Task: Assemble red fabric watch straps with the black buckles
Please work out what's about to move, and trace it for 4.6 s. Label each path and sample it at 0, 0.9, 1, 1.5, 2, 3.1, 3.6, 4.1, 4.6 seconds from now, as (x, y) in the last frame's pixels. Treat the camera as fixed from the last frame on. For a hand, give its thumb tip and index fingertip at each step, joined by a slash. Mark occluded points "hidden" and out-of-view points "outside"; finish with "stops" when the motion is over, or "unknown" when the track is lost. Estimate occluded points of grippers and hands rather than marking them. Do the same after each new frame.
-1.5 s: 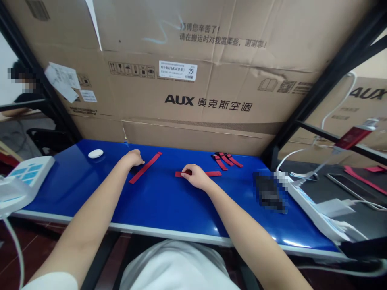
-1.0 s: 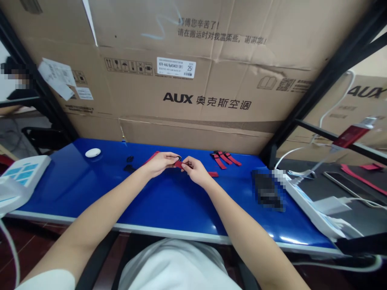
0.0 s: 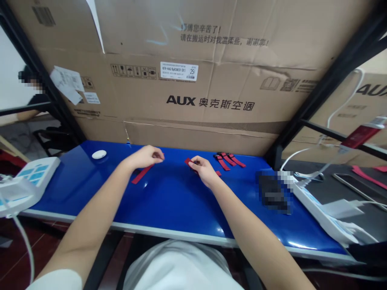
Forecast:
red fabric strap: (201, 168) (201, 169) (202, 168) (204, 167) (197, 165) (193, 166) (190, 165) stops
black buckle: (157, 155) (185, 157) (186, 158) (189, 159) (192, 163) hidden (181, 163) (181, 158) hidden
left hand: (162, 165)/(164, 161) (188, 160)/(188, 157) (189, 159)/(189, 155) (188, 161)/(190, 156) (194, 166)/(195, 162) (193, 165)/(192, 161) (182, 162)/(182, 159) (183, 155)/(179, 157) (190, 159)/(190, 157)
right hand: (188, 163)/(191, 164) (189, 164)/(191, 166) (191, 162)/(193, 164) (193, 162)/(194, 164) (194, 161)/(196, 161) (190, 165)/(197, 162) (200, 167)/(200, 163) (193, 164)/(191, 165) (189, 163)/(189, 167)

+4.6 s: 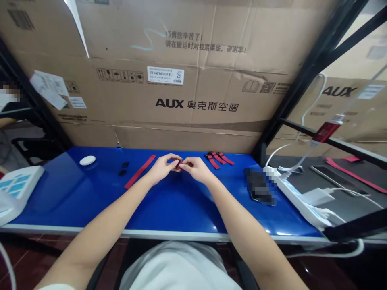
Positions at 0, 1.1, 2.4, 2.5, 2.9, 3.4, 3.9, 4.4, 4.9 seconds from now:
black buckle: hidden (179, 163) (188, 163) (188, 164) (188, 164) (188, 165) (178, 157) stops
left hand: (181, 161)/(181, 159) (184, 167)/(183, 161) (182, 166)/(177, 161) (181, 164)/(177, 161) (179, 162)/(176, 159) (177, 178)/(177, 176) (182, 172)/(183, 172) (179, 173)/(179, 163) (177, 172)/(173, 162)
right hand: (180, 165)/(181, 169) (184, 165)/(184, 168) (182, 169)/(180, 161) (181, 169)/(180, 161) (178, 169)/(179, 162) (184, 172)/(183, 163) (189, 172)/(186, 165) (183, 174)/(186, 163) (182, 174)/(186, 162)

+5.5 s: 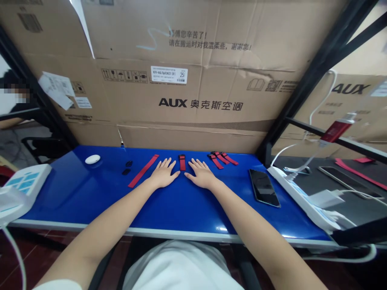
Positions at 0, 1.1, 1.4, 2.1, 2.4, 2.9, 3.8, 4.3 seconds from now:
red fabric strap: (183, 164) (201, 159) (212, 157) (214, 159) stops
red fabric strap: (144, 171) (158, 167) (177, 169) (192, 173) (193, 175) (199, 174) (198, 173) (201, 172)
black buckle: (182, 159) (198, 155) (211, 154) (212, 154) (212, 154) (212, 154) hidden hidden
black buckle: (182, 156) (197, 153) (210, 153) (211, 152) (211, 152) (211, 152) hidden hidden
black buckle: (129, 164) (129, 164) (129, 164) (152, 166) (159, 167) (177, 169) hidden hidden
right hand: (185, 173)/(189, 162) (202, 169)/(199, 162) (207, 167)/(205, 160) (204, 173)/(196, 170) (191, 178)/(188, 171) (187, 173)/(187, 174) (186, 170)/(188, 172) (189, 167)/(192, 169)

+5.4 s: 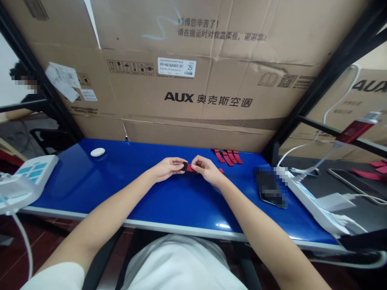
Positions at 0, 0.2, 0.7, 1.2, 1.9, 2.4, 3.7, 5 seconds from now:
red fabric strap: (202, 169) (202, 169) (194, 168) (189, 166) (189, 165) (190, 168) (189, 165) (186, 163)

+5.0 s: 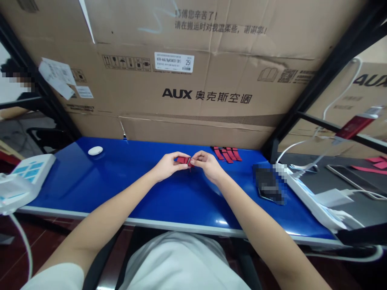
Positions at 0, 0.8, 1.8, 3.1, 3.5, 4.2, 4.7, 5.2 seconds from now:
black buckle: hidden (196, 162) (199, 163) (184, 155) (184, 155) (185, 155) hidden hidden
left hand: (189, 168)/(190, 158) (186, 166)/(183, 158) (185, 161)/(182, 159) (178, 166)/(177, 157) (178, 166)/(178, 158) (177, 167)/(184, 157) (181, 170)/(187, 172) (192, 175)/(191, 168)
right hand: (190, 162)/(194, 159) (188, 167)/(188, 159) (188, 167)/(188, 159) (189, 167)/(191, 158) (189, 168)/(191, 158) (190, 169)/(191, 160) (192, 169)/(187, 165) (189, 169)/(187, 164)

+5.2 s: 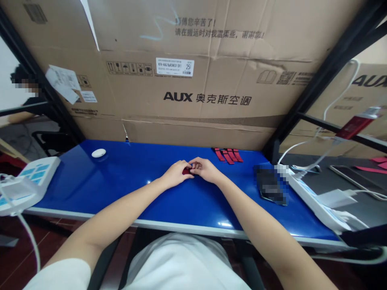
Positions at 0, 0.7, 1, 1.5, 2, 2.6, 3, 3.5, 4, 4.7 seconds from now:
red fabric strap: (219, 155) (219, 155) (219, 155) (219, 155) (219, 154) (219, 154) (213, 156) (196, 165) (192, 170) (192, 170)
red fabric strap: (188, 170) (190, 169) (189, 170) (194, 161) (205, 168) (166, 167) (166, 167) (164, 163) (158, 162) (158, 162)
black buckle: hidden hidden hidden (188, 168) hidden hidden hidden (145, 161) stops
black buckle: hidden hidden hidden (184, 170) hidden hidden hidden (149, 168) stops
left hand: (193, 176)/(193, 169) (190, 174)/(194, 168) (190, 174)/(193, 168) (194, 174)/(195, 164) (188, 160)/(188, 169) (163, 155)/(155, 156) (157, 158)/(151, 156) (180, 166)/(176, 157) (195, 174)/(194, 165) (194, 176)/(193, 169)
right hand: (190, 171)/(189, 165) (191, 169)/(195, 170) (192, 169)/(195, 171) (199, 160)/(201, 163) (209, 146)/(213, 152) (214, 161)/(220, 157) (203, 166)/(211, 160) (195, 172)/(193, 165) (196, 170)/(191, 167) (195, 169)/(198, 166)

